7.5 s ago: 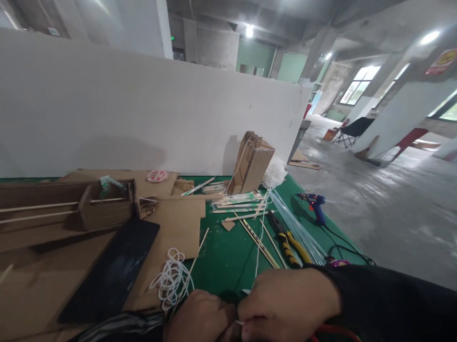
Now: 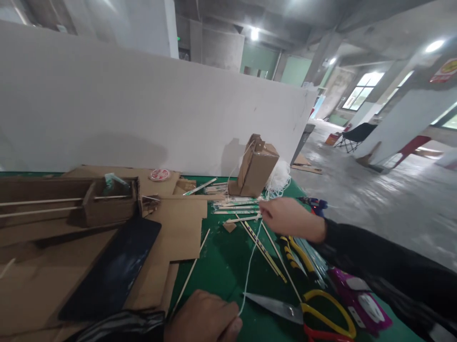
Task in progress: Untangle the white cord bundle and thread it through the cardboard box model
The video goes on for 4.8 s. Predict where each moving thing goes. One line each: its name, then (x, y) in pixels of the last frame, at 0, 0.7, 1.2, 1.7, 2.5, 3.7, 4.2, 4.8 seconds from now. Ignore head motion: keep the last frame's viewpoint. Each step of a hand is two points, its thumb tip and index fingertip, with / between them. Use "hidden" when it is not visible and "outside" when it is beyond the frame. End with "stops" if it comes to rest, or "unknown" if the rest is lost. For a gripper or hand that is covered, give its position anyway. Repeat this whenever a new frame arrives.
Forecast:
white cord: (257, 237) (271, 245) (280, 179) stops
right hand: (263, 212)/(265, 215) (284, 229)/(294, 237) (294, 144)/(294, 142) unknown

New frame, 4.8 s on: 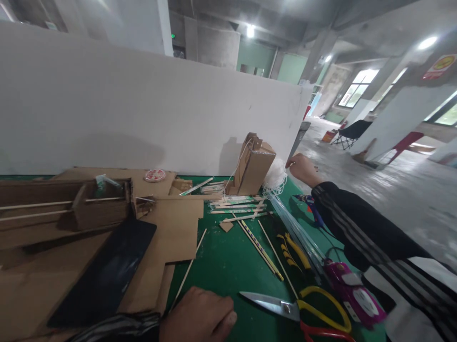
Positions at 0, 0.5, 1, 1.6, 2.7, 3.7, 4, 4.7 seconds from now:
tall cardboard box model: (253, 165) (253, 165) (253, 165) (253, 165) (253, 166) (255, 223) (249, 227) (238, 225)
left hand: (230, 315)/(219, 329) (232, 314)/(220, 330) (231, 315)/(219, 329) (232, 314)/(219, 330) (232, 317)/(221, 332) (232, 304)/(238, 314) (234, 299)/(229, 330) (217, 298)/(203, 324)
right hand: (281, 169)/(282, 166) (282, 172)/(284, 169) (270, 189)/(271, 186) (285, 189)/(285, 189) (246, 169)/(278, 155) (271, 242)/(293, 182) (264, 252)/(285, 192) (249, 250)/(271, 195)

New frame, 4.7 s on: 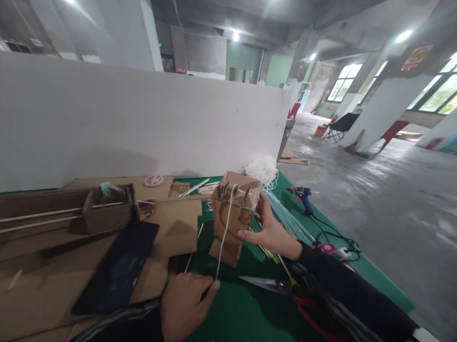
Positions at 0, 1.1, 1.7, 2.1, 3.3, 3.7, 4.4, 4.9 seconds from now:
tall cardboard box model: (233, 218) (225, 219) (225, 219) (225, 219) (351, 175) (306, 189) (264, 211) (257, 216)
small cardboard piece: (224, 219) (224, 219) (224, 219) (224, 219) (224, 219) (224, 219) (222, 219) (219, 247)
left hand: (217, 279)/(207, 303) (219, 283)/(223, 265) (222, 277)/(227, 262) (221, 278)/(229, 263) (211, 265)/(206, 241) (219, 256)/(222, 237) (221, 227)/(223, 219) (212, 253)/(212, 243)

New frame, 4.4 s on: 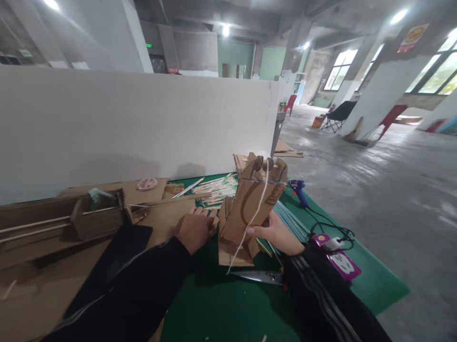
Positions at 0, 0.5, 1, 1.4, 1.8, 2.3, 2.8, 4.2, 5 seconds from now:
tall cardboard box model: (250, 207) (242, 212) (231, 213) (220, 203) (220, 203) (220, 203) (220, 203) (212, 210) (212, 210)
small cardboard piece: (214, 218) (210, 246) (214, 253) (215, 253) (213, 258) (212, 257) (222, 244) (241, 229) (234, 239)
left hand: (213, 226)/(215, 217) (202, 252)/(203, 242) (209, 259)/(211, 250) (210, 263)/(214, 252) (207, 267)/(215, 249) (210, 262)/(214, 258) (214, 246)/(213, 250) (204, 228)/(202, 218) (207, 238)/(205, 231)
right hand: (247, 231)/(249, 203) (241, 233)/(240, 209) (233, 236)/(233, 211) (239, 222)/(234, 208) (251, 215)/(244, 210) (243, 226)/(239, 220) (229, 247)/(227, 239) (242, 227)/(246, 235) (234, 239)/(242, 247)

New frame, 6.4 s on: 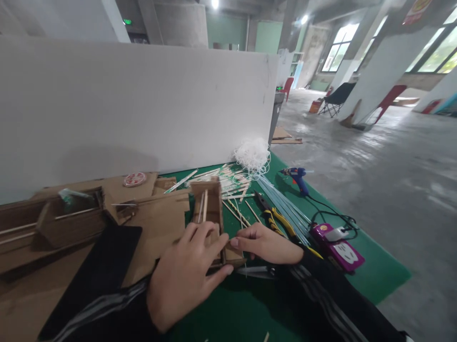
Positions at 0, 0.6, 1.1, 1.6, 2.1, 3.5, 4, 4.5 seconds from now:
small cardboard piece: (233, 252) (231, 247) (231, 250) (233, 255) (233, 255) (236, 260) (237, 261) (236, 263)
left hand: (228, 261)/(228, 238) (230, 260)/(234, 232) (226, 263)/(231, 250) (218, 252)/(231, 252) (218, 252)/(232, 251) (225, 265)/(246, 251) stops

